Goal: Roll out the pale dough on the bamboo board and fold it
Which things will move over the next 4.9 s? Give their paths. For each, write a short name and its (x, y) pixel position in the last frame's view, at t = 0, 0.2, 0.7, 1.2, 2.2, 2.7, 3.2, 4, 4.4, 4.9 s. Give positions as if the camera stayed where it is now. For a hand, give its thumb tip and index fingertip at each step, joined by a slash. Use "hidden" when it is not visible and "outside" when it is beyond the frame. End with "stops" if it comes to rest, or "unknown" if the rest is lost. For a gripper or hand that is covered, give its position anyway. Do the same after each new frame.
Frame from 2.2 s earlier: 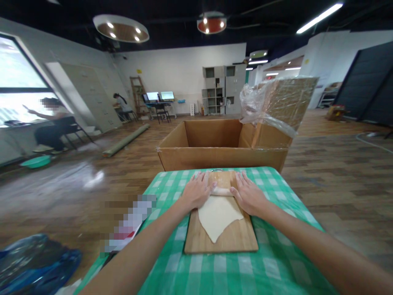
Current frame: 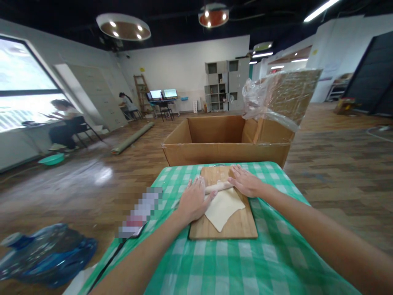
wooden rolling pin: (217, 188) (223, 192) (220, 198) (218, 190) (217, 194) (216, 193) (226, 212) (218, 193) (230, 207) (234, 213)
left hand: (215, 193)/(206, 181) (219, 212)/(209, 189) (212, 214)/(201, 195) (210, 195)/(202, 182) (214, 198)/(203, 186) (212, 197)/(203, 185) (222, 238)/(210, 212) (214, 195)/(204, 184) (234, 236)/(218, 206) (236, 254)/(223, 218)
right hand: (229, 182)/(231, 170) (237, 201)/(237, 179) (242, 213)/(239, 186) (232, 192)/(234, 174) (227, 192)/(227, 182) (228, 191)/(228, 180) (248, 240)/(243, 203) (227, 187)/(225, 177) (247, 223)/(241, 194) (258, 240)/(248, 204)

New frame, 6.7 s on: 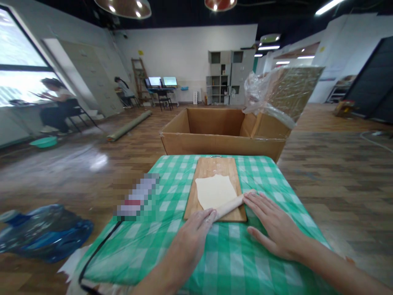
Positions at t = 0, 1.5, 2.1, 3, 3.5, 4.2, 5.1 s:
wooden rolling pin: (228, 207) (241, 173) stops
left hand: (206, 226)/(218, 214) (207, 212)/(214, 210) (214, 177)/(215, 178) (214, 183)/(218, 181) (212, 178)/(213, 181) (207, 173)/(212, 174) (209, 176)/(214, 176)
right hand: (250, 230)/(243, 200) (226, 179)/(228, 183) (227, 176)/(221, 180) (225, 182)/(223, 181) (226, 180)/(223, 184) (220, 195)/(224, 193) (225, 183)/(229, 192)

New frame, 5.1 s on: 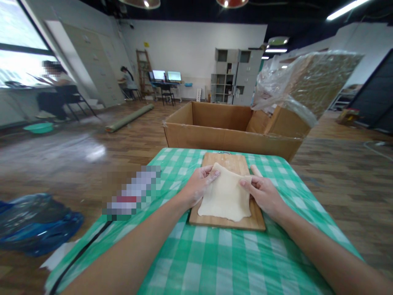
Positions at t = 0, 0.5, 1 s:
pale dough sheet: (225, 195) (225, 200) (222, 203)
left hand: (222, 172)/(226, 172) (224, 183)/(223, 185) (207, 203)/(219, 202)
right hand: (241, 182)/(242, 192) (238, 187)/(239, 193) (241, 207)/(231, 205)

